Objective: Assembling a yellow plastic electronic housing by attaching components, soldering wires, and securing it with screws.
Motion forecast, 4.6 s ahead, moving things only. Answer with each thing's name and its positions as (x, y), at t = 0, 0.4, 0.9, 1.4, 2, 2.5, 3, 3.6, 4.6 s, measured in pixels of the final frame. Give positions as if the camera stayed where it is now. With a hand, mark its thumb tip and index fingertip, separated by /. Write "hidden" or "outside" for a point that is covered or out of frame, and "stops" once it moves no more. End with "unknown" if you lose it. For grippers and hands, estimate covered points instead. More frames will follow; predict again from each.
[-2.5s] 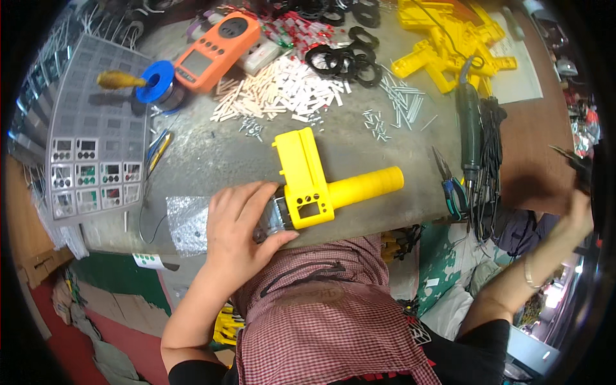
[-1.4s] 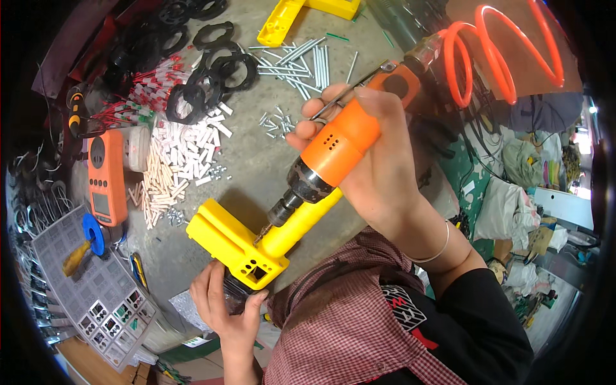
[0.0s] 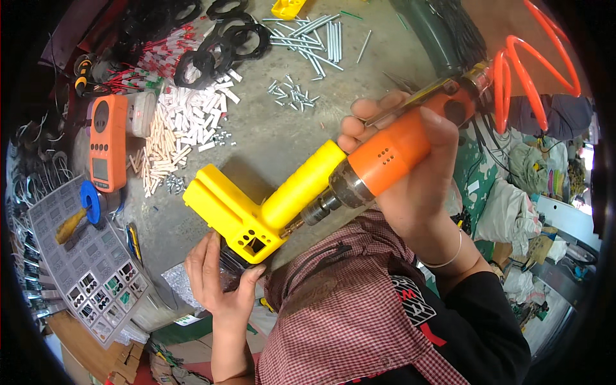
yellow plastic housing: (255, 217) (267, 212) (287, 190) (281, 187) (300, 250) (271, 194) (286, 168) (286, 168) (259, 197)
bubble-wrapped metal heating plate: (191, 279) (190, 278) (198, 279) (208, 274) (220, 296) (197, 263) (207, 247) (207, 247) (184, 278)
orange pneumatic screwdriver: (390, 156) (392, 154) (562, 87) hidden hidden hidden hidden hidden hidden
green circuit board with heatsink: hidden hidden hidden hidden hidden hidden (102, 306) (118, 317) (375, 159)
left hand: (266, 263)/(214, 234) (270, 260)/(221, 230) (259, 264)/(216, 233) (249, 278)/(210, 239) (239, 315)/(226, 272) (221, 253)/(198, 219) (130, 308)/(129, 307) (113, 313)/(101, 316) (239, 238)/(228, 235)
right hand: (434, 103)/(382, 95) (444, 113)/(396, 104) unknown

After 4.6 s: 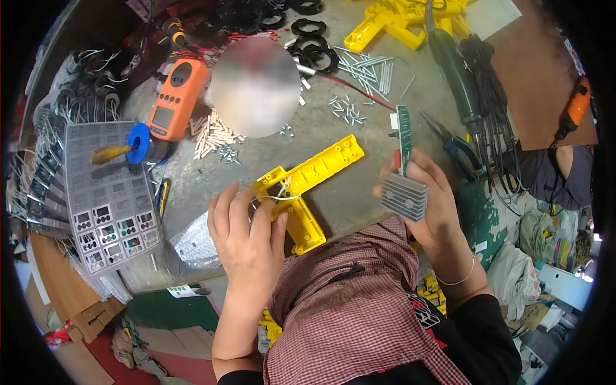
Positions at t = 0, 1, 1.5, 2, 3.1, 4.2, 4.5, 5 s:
yellow plastic housing: (298, 188) (312, 174) stops
green circuit board with heatsink: (404, 164) (358, 169) (358, 163) (346, 157) (330, 168) (321, 177) (303, 188) (290, 190)
left hand: (272, 216)/(265, 209) (255, 198)/(231, 163) (282, 178)/(292, 188) (270, 193)/(275, 178) (230, 213)/(246, 199) (248, 235)/(250, 201) (276, 238)/(271, 217) (275, 215)/(264, 206)
right hand: (412, 164)/(391, 160) (363, 194)/(358, 188) (361, 192)/(360, 182) (344, 190)/(348, 177) (326, 214)/(323, 188) (324, 219)/(309, 184) (327, 214)/(314, 192) (306, 219)/(301, 193)

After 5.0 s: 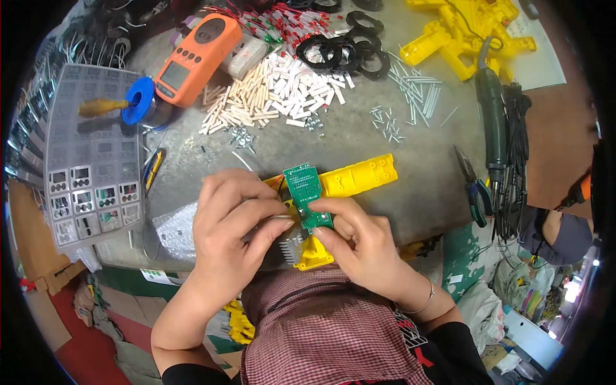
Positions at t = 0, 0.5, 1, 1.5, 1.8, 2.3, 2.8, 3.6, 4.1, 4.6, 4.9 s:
black and yellow soldering iron: hidden hidden hidden hidden hidden (427, 145) (406, 156) (405, 161) (411, 166) (412, 169) (428, 169)
left hand: (284, 223)/(274, 212) (295, 230)/(292, 219) (299, 239)/(298, 229) (291, 230)/(298, 224) (289, 231)/(296, 225) (285, 226)/(291, 219) (286, 224)/(291, 219) (291, 226)/(295, 220) unknown
right hand: (316, 233)/(318, 203) (318, 240)/(326, 224) (325, 241)/(331, 239) outside outside (440, 112)/(425, 120) (413, 130)/(405, 132) (413, 132)/(408, 138) (419, 138)/(416, 139) (419, 139)/(416, 145) (445, 138)/(439, 146)

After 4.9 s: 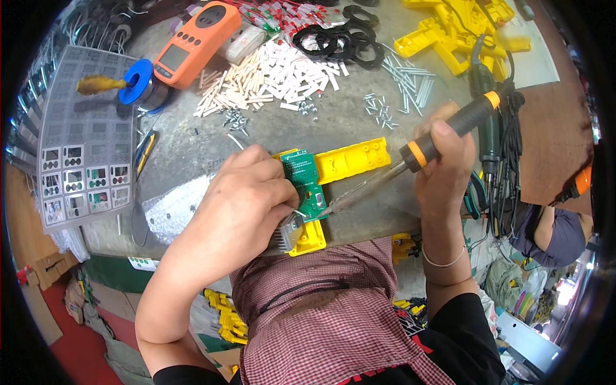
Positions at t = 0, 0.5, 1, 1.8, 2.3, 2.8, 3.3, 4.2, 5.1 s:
green circuit board with heatsink: (305, 183) (305, 183) (305, 183) (305, 183) (305, 183) (305, 183) (295, 173) stops
black and yellow soldering iron: (422, 152) (417, 149) (417, 147) (419, 142) (415, 138) (414, 140) (417, 141) (410, 122) (408, 123)
left hand: (283, 211)/(287, 203) (281, 213)/(285, 205) (273, 213)/(283, 206) (228, 151)/(221, 149) (276, 201)/(279, 192) (290, 249)/(290, 220) (286, 231)/(283, 201) (286, 199)/(291, 188) (289, 198)/(294, 189)
right hand: (439, 120)/(433, 130) (427, 120)/(425, 129) (427, 120)/(423, 129) (432, 116)/(423, 121) (428, 108)/(419, 114) (426, 110)/(417, 118) (428, 114)/(419, 123) (422, 92)/(415, 98) (420, 90)/(415, 95)

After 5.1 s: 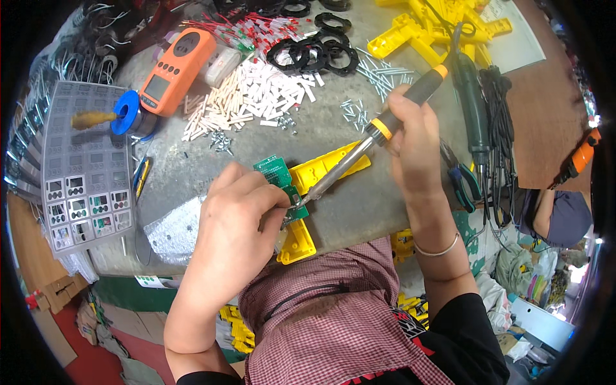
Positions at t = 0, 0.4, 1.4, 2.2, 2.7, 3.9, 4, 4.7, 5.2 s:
black and yellow soldering iron: (385, 125) (376, 122) (375, 124) (377, 125) (389, 123) (389, 130) (383, 128) (380, 125) (402, 117)
right hand: (393, 90)/(389, 96) (378, 94)/(377, 100) (376, 94)/(378, 102) (380, 98)/(382, 104) (397, 96)/(392, 102) (392, 100)/(393, 107) (386, 99)/(388, 105) (384, 91)/(384, 97) (410, 85)/(405, 91)

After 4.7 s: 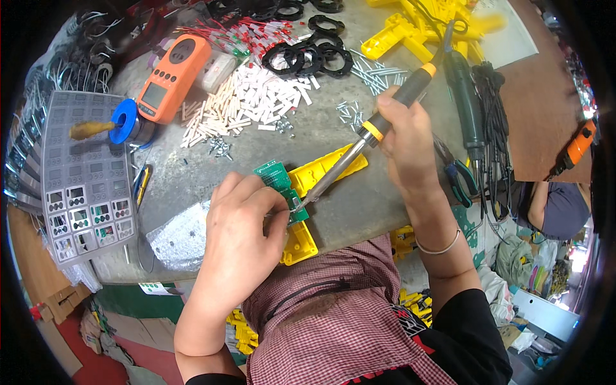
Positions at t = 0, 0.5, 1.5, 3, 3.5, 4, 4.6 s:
black and yellow soldering iron: (377, 126) (398, 118) (177, 13) (177, 13) (177, 13) (177, 13) hidden
black power cord with plug: hidden hidden (264, 15) (261, 47) (256, 59) (249, 70) (236, 96)
left hand: (275, 215)/(276, 209) (277, 215)/(277, 207) (287, 234)/(271, 208) (253, 115)/(264, 130) (224, 144)/(217, 118) (237, 183)/(238, 176) (255, 216)/(255, 209)
right hand: (380, 93)/(380, 99) (405, 87)/(401, 93) (250, 46)/(242, 24) (307, 139)/(286, 156) (272, 189)/(268, 187) (285, 143)/(284, 139) outside

